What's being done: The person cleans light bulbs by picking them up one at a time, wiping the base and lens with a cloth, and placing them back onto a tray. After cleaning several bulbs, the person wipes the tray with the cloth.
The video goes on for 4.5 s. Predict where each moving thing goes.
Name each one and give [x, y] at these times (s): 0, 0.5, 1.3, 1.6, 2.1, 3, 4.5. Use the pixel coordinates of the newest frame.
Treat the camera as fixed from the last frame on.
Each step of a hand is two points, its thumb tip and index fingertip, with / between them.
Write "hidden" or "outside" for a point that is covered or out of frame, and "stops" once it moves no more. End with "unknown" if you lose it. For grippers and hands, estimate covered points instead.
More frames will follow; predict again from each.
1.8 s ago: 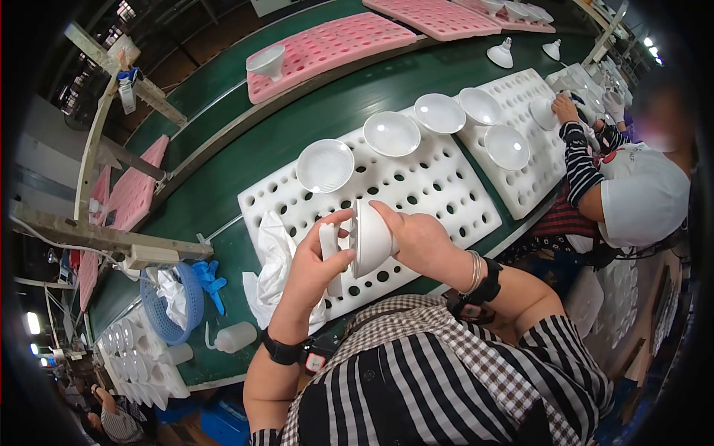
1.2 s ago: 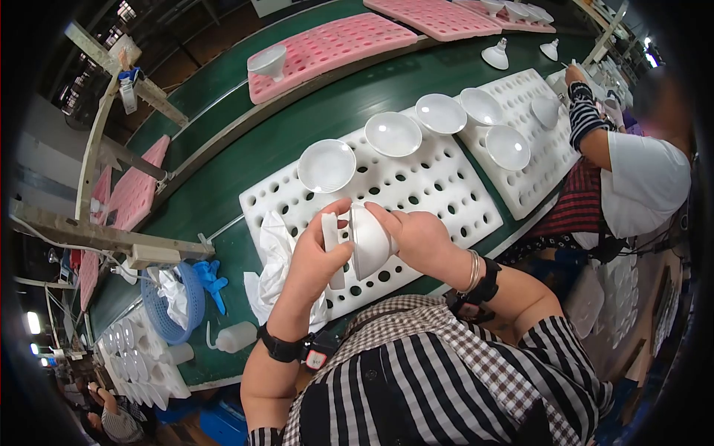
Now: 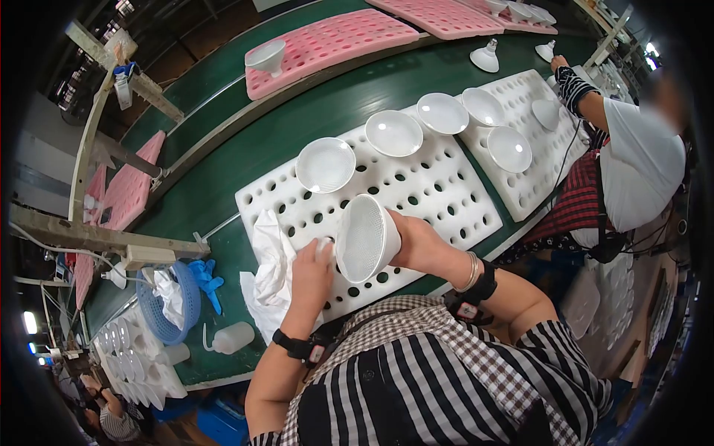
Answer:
white reflector light bulb: [368, 239] [368, 250] [365, 234] [352, 231] [362, 240] [372, 235] [357, 227]
small white wiping pad: [324, 246] [347, 212] [338, 236] [315, 237] [361, 236] [300, 225] [299, 226]
left hand: [329, 265]/[327, 241] [347, 228]/[350, 204] [368, 254]/[343, 211] [323, 226]/[326, 211] [373, 246]/[356, 219] [325, 226]/[317, 212] [310, 214]/[319, 216]
right hand: [384, 257]/[370, 211] [378, 269]/[366, 226] [383, 255]/[370, 206] [379, 253]/[372, 215] [365, 251]/[376, 240] [402, 206]/[368, 202] [371, 234]/[376, 181]

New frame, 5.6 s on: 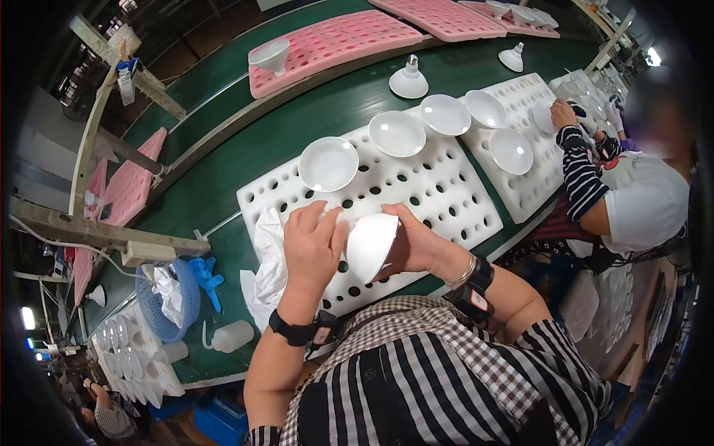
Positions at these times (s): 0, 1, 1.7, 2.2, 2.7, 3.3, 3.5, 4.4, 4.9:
white reflector light bulb: [370, 244] [277, 176] [202, 164] [165, 223] stops
white reflector light bulb: [328, 164] [328, 164] [328, 164] [327, 165] [353, 180] [354, 238] [363, 250] [376, 262] [385, 238]
small white wiping pad: [337, 215] [241, 217] [213, 208] [252, 211] [260, 226] [378, 264] [337, 222] [334, 242] [339, 255]
left hand: [345, 226]/[338, 210] [240, 194]/[248, 198] [203, 187]/[207, 191] [263, 215]/[247, 205] [271, 238]/[253, 220] [358, 274]/[368, 244] [332, 239]/[333, 212] [353, 255]/[341, 219] [361, 272]/[358, 237]
right hand: [387, 202]/[356, 230] [354, 195]/[365, 193] [339, 183]/[342, 178] [330, 183]/[331, 176] [346, 202]/[341, 186] [361, 268]/[355, 249] [365, 264]/[360, 247] [392, 304]/[370, 269] [392, 271]/[394, 220]

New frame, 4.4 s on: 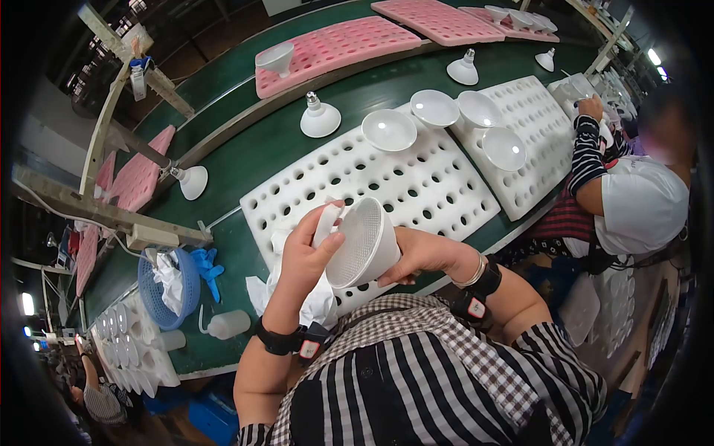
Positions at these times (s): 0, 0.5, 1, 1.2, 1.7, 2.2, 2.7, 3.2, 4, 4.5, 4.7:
white reflector light bulb: [365, 243] [376, 223] [374, 251] [380, 234] [383, 228] [378, 231] [366, 228] [364, 230] [361, 226] stops
small white wiping pad: [326, 224] [330, 236] [331, 245] [332, 237] [340, 221] [336, 229] [322, 219] [338, 256] [318, 249] [304, 214] [350, 217]
left hand: [343, 236]/[334, 204] [350, 253]/[349, 221] [344, 266]/[351, 227] [344, 260]/[352, 219] [350, 241]/[360, 209] [348, 246]/[354, 219] [321, 216]/[323, 207] [335, 268]/[334, 244] [326, 256]/[322, 240] [310, 224]/[309, 214] [344, 229]/[346, 218]
right hand: [379, 284]/[361, 253] [382, 256]/[386, 208] [394, 281]/[378, 225] [397, 269]/[385, 198] [403, 252]/[393, 192] [393, 264]/[383, 216] [376, 255]/[374, 241] [372, 255]/[373, 243] [369, 251]/[371, 245] [376, 245]/[379, 247] [371, 245]/[377, 247]

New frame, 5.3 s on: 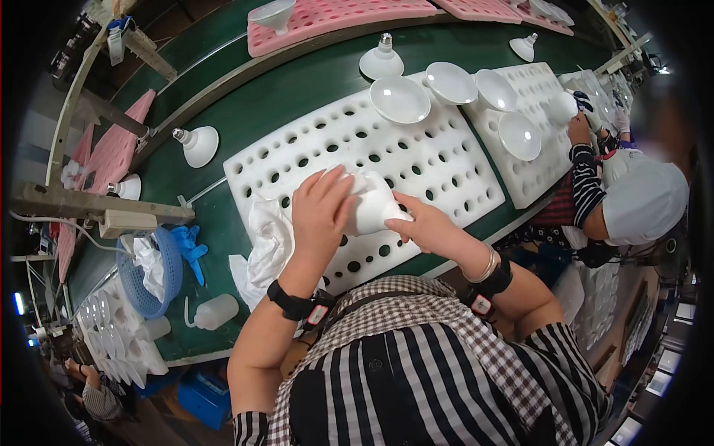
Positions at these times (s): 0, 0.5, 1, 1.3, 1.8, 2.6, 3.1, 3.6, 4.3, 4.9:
white reflector light bulb: [370, 204] [364, 199] [367, 194] [364, 214] [376, 200] [357, 211] [362, 198] [364, 193] [384, 214] [371, 209]
small white wiping pad: [355, 181] [363, 205] [360, 193] [342, 187] [357, 244] [363, 199] [329, 214] [405, 214] [312, 163] [317, 175]
left hand: [348, 200]/[348, 181] [343, 221]/[352, 201] [341, 207]/[344, 185] [333, 195]/[332, 179] [342, 256]/[356, 242] [364, 226]/[362, 195] [329, 186]/[322, 166] [381, 221]/[389, 199] [319, 184]/[318, 156] [337, 172]/[339, 174]
right hand: [389, 223]/[396, 192] [389, 201]/[384, 205] [393, 193]/[390, 204] [397, 196]/[390, 200] [413, 179]/[401, 190] [365, 228]/[364, 212] [420, 176]/[376, 174] [412, 166]/[379, 176] [421, 172]/[371, 195] [423, 177]/[375, 185]

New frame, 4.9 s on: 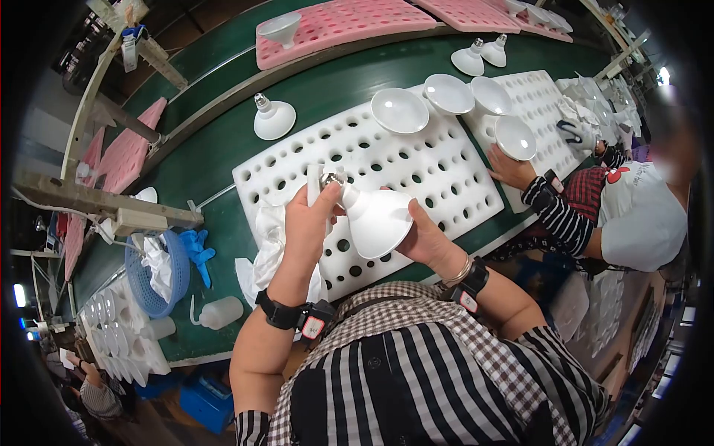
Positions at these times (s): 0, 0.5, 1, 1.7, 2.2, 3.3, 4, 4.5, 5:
white reflector light bulb: [374, 219] [382, 230] [352, 206] [281, 119] [243, 132] stops
small white wiping pad: [315, 185] [317, 169] [306, 164] [259, 99] hidden [323, 238] [320, 238] [310, 239] [308, 240]
left hand: [333, 183]/[336, 184] [325, 185]/[316, 160] [328, 175]/[323, 173] [276, 104]/[262, 97] unknown
right hand: [416, 187]/[372, 195] [400, 194]/[354, 218] [398, 193]/[372, 206] [423, 266]/[421, 242] unknown

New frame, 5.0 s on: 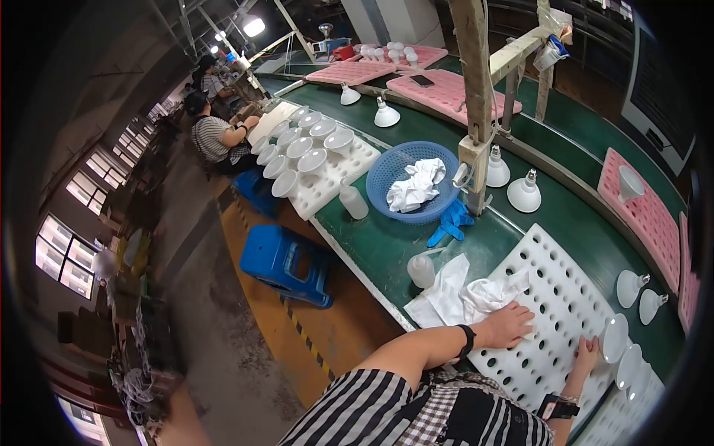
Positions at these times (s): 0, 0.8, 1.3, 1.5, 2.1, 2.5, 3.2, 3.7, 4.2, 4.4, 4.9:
white reflector light bulb: [614, 338] [614, 338] [614, 338] [613, 339] [613, 334] [596, 352] [565, 363] [564, 359] [559, 361] [575, 350] [582, 360]
small white wiping pad: [527, 324] [529, 327] [529, 326] [529, 327] [530, 326] [534, 326] [579, 352] [588, 344] [593, 331] [575, 385] [568, 297]
left hand: [517, 340]/[529, 329] [517, 341]/[529, 330] [518, 341]/[530, 329] [517, 341]/[530, 329] [518, 340]/[530, 330] [523, 337]/[534, 324] [566, 363]/[582, 348] [572, 359]/[587, 347] [579, 347]/[596, 331] [562, 378]/[585, 371] [564, 308]/[570, 289]
right hand: [583, 338]/[595, 336] [581, 336]/[589, 328] [590, 344]/[595, 340] [594, 350]/[599, 348] [604, 346]/[607, 339] [572, 354]/[575, 353] [562, 355]/[571, 342] [557, 362]/[568, 347] [564, 357]/[568, 342] [577, 362]/[570, 349] [565, 356]/[581, 339]

